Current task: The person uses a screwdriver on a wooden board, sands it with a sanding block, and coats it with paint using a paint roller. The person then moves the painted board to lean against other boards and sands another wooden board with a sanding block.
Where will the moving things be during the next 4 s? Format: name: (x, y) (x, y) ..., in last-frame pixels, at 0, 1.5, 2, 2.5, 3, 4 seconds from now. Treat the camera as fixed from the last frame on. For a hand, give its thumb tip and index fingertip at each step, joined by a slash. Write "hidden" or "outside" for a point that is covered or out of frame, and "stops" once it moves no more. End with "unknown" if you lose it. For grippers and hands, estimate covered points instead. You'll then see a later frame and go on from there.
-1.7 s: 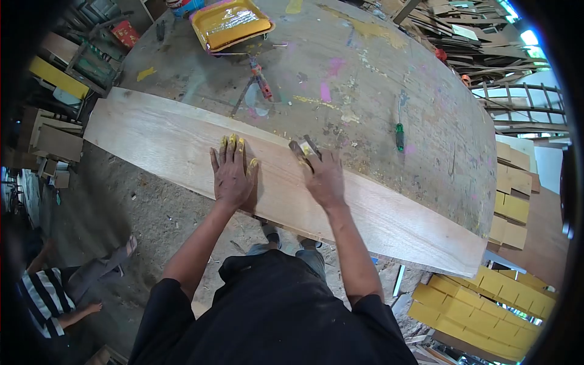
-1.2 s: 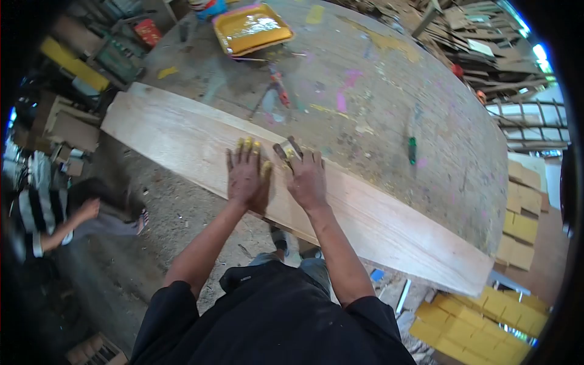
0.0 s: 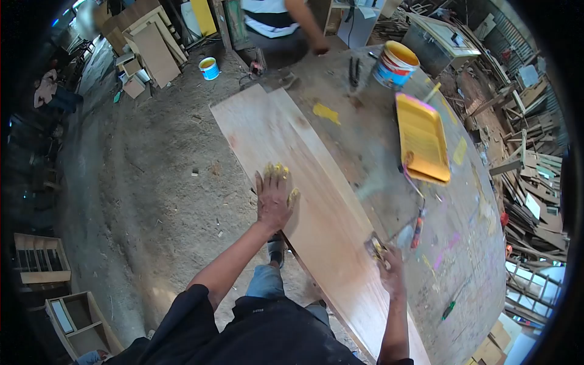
sanding block: (375, 246) (419, 328) (429, 353) outside outside (403, 335)
left hand: (296, 194)/(285, 169) (356, 257)/(353, 236) (359, 259)/(356, 238) (363, 258)/(356, 235) (360, 257)/(355, 235) (304, 209)/(301, 175)
right hand: (379, 263)/(381, 251) (409, 337)/(413, 330) (419, 349)/(421, 348) outside outside (386, 325)/(392, 325)

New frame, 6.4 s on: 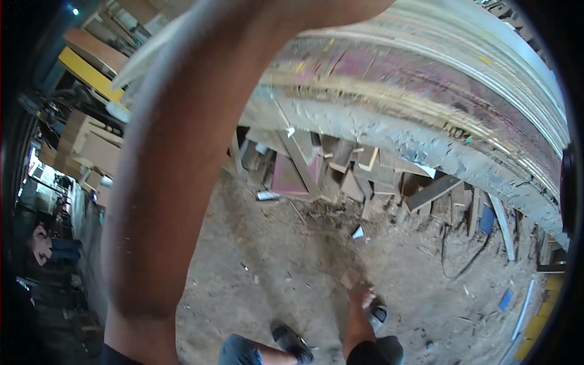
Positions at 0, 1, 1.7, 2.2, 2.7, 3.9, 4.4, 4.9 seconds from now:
sanding block: (351, 279) hidden hidden hidden outside (103, 79) (120, 62) outside
long pale wooden board: (429, 23) (429, 23) (429, 23) (376, 58) outside (147, 9) (153, 5) outside
left hand: outside outside outside (132, 85)/(125, 106) (117, 80)/(117, 84) (110, 128)/(120, 131) (125, 70)/(119, 83) (135, 77)/(128, 83)

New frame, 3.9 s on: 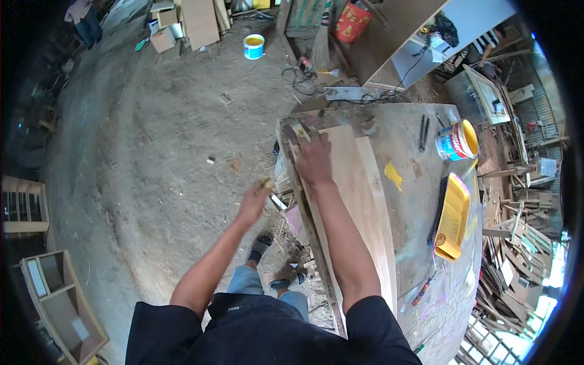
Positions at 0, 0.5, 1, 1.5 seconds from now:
sanding block: (297, 133) (319, 133) (398, 307) (387, 291)
long pale wooden board: (356, 242) (356, 250) (373, 284) (368, 313)
left hand: (268, 187)/(269, 182) (317, 203)/(304, 185) (314, 203)/(307, 186) (311, 197)/(297, 174)
right hand: (302, 151)/(301, 134) (321, 147)/(322, 140) (386, 314)/(402, 298) (377, 303)/(386, 292)

